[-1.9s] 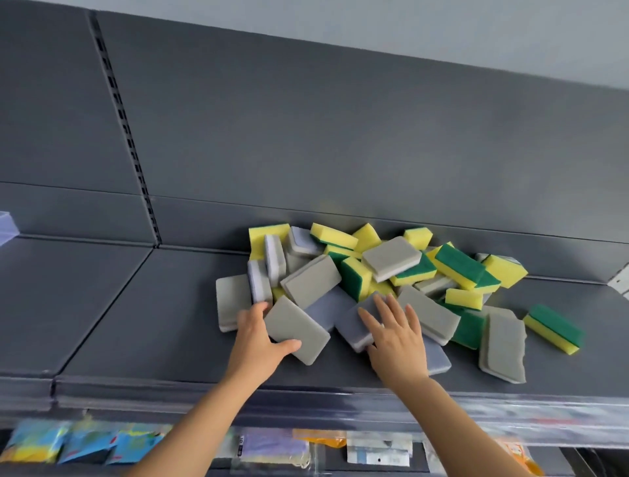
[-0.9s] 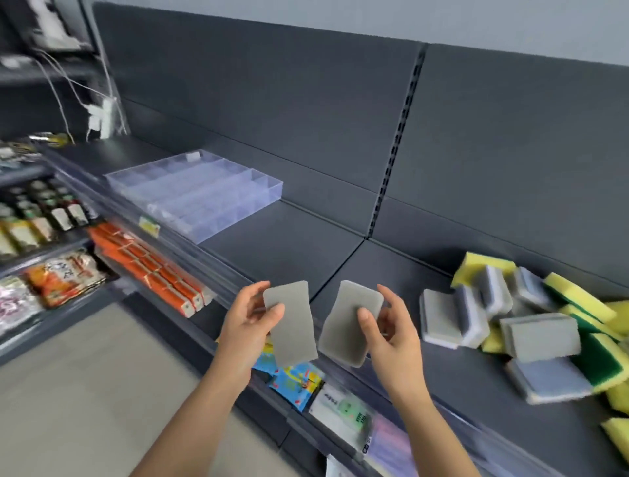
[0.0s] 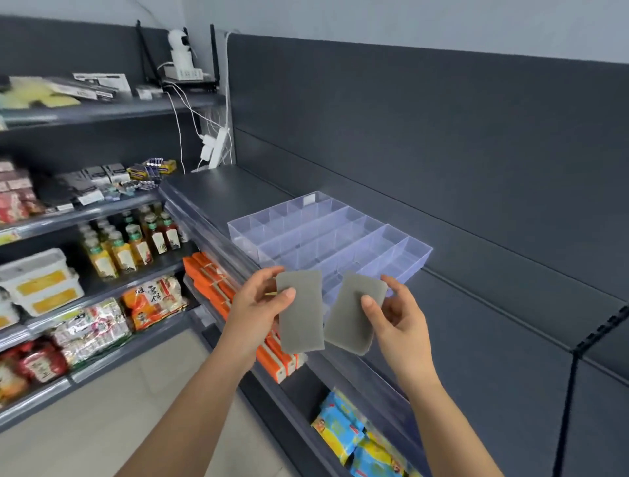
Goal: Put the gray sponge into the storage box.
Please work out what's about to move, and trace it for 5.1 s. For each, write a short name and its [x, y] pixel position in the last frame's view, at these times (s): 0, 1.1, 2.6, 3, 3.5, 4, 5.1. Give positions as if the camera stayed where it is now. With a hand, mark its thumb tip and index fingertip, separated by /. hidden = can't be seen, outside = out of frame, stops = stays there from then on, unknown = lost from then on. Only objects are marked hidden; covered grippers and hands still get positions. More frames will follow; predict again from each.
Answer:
gray sponge: [301, 311] [307, 172] [320, 195] stops
gray sponge: [353, 313] [333, 182] [332, 201] [331, 197] [336, 200] stops
left hand: [291, 289]/[289, 268] [305, 171]/[307, 154] [315, 195]/[319, 184] [313, 196]/[319, 180] [337, 234]/[349, 220] [421, 343]/[440, 334] outside
right hand: [366, 297]/[377, 275] [339, 184]/[351, 172] [337, 207]/[338, 199] [337, 208]/[341, 194] [376, 257]/[390, 245] [482, 431]/[513, 422] outside

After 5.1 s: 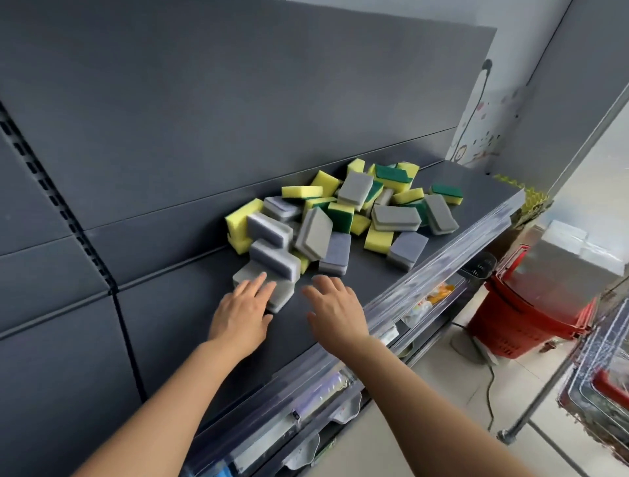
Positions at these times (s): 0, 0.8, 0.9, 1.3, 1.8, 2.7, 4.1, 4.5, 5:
gray sponge: [263, 284] [226, 286] [217, 283] [188, 348] outside hidden hidden hidden hidden
gray sponge: [274, 260] [263, 266] [258, 270] [231, 299] [120, 421] outside hidden outside outside
left hand: [275, 310]/[274, 277] [243, 304]/[206, 281] [243, 298]/[199, 279] [182, 360]/[167, 340] outside unknown
right hand: [311, 310]/[303, 287] [282, 282]/[263, 264] [272, 279]/[261, 259] [239, 304]/[236, 289] [117, 407]/[114, 377] unknown

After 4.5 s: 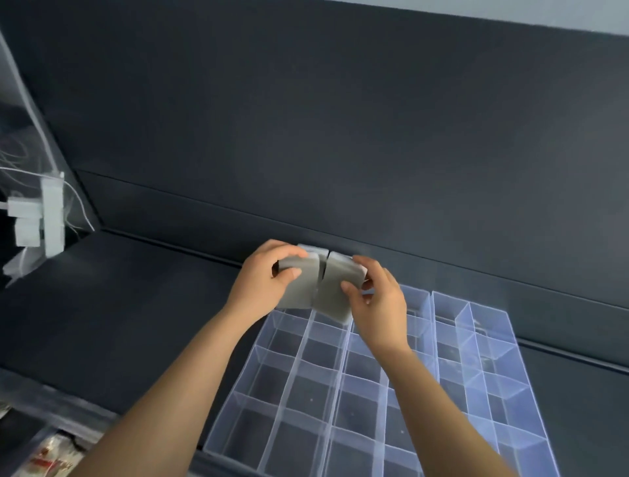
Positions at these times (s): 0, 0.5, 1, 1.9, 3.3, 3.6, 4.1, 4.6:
gray sponge: [299, 281] [303, 284] [302, 296] [302, 294] hidden hidden hidden hidden
gray sponge: [338, 289] [333, 304] [333, 302] [332, 301] hidden hidden hidden hidden
left hand: [295, 269]/[307, 256] [301, 272]/[314, 264] [289, 290]/[305, 284] [295, 294]/[305, 279] outside outside outside outside
right hand: [346, 282]/[350, 259] [341, 304]/[341, 282] [341, 305]/[341, 281] [334, 305]/[346, 274] outside outside outside outside

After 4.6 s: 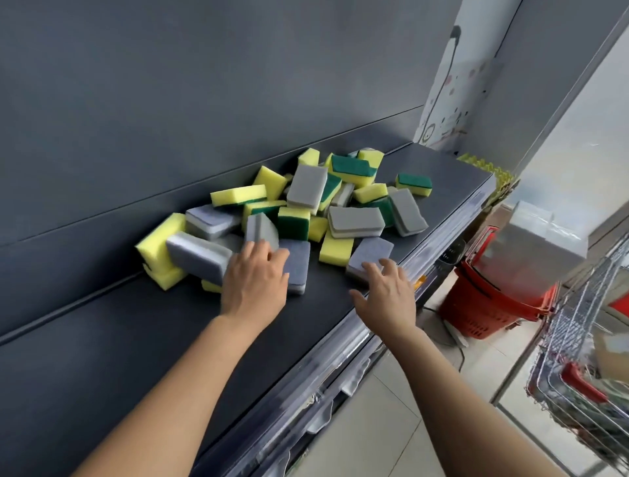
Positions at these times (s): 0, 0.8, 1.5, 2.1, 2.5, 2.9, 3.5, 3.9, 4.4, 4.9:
gray sponge: [261, 232] [267, 238] [175, 367] outside hidden hidden hidden hidden hidden hidden
gray sponge: [370, 256] [345, 229] [232, 308] outside hidden hidden hidden hidden hidden hidden
left hand: [281, 276]/[279, 258] [269, 258]/[243, 208] [175, 362]/[120, 338] unknown
right hand: [351, 287]/[365, 262] [359, 227]/[353, 220] [224, 284]/[222, 264] outside unknown

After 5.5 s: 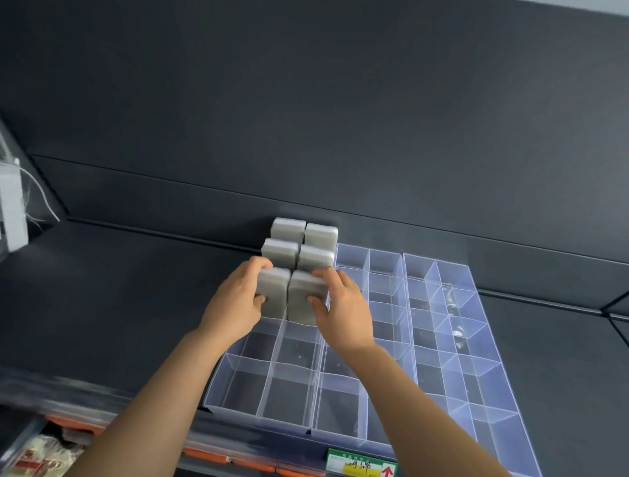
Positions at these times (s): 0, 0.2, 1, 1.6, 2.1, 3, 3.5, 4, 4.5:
left hand: [262, 296]/[269, 265] [261, 296]/[265, 262] [388, 357]/[409, 329] outside outside outside outside outside outside
right hand: [312, 293]/[315, 274] [312, 295]/[316, 270] [465, 367]/[481, 334] outside outside outside outside outside outside

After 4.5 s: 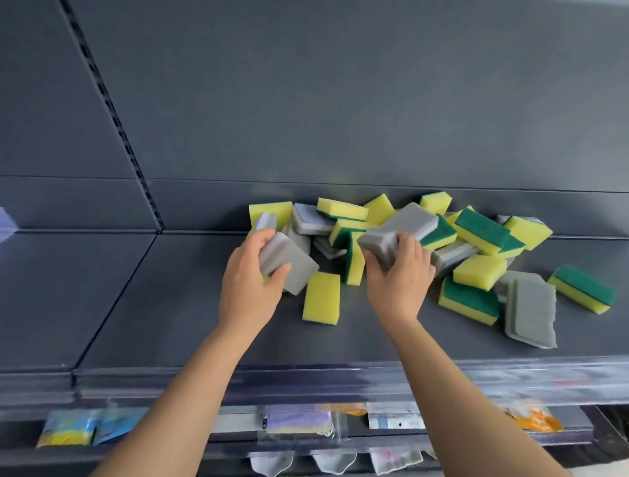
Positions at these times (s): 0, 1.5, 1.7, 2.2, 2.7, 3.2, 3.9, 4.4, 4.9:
gray sponge: [289, 263] outside outside outside outside outside outside outside outside
gray sponge: [381, 246] outside outside outside outside outside outside outside outside
left hand: [285, 264]/[275, 234] outside outside outside outside outside outside outside outside
right hand: [366, 249]/[393, 238] outside outside outside outside outside outside outside outside

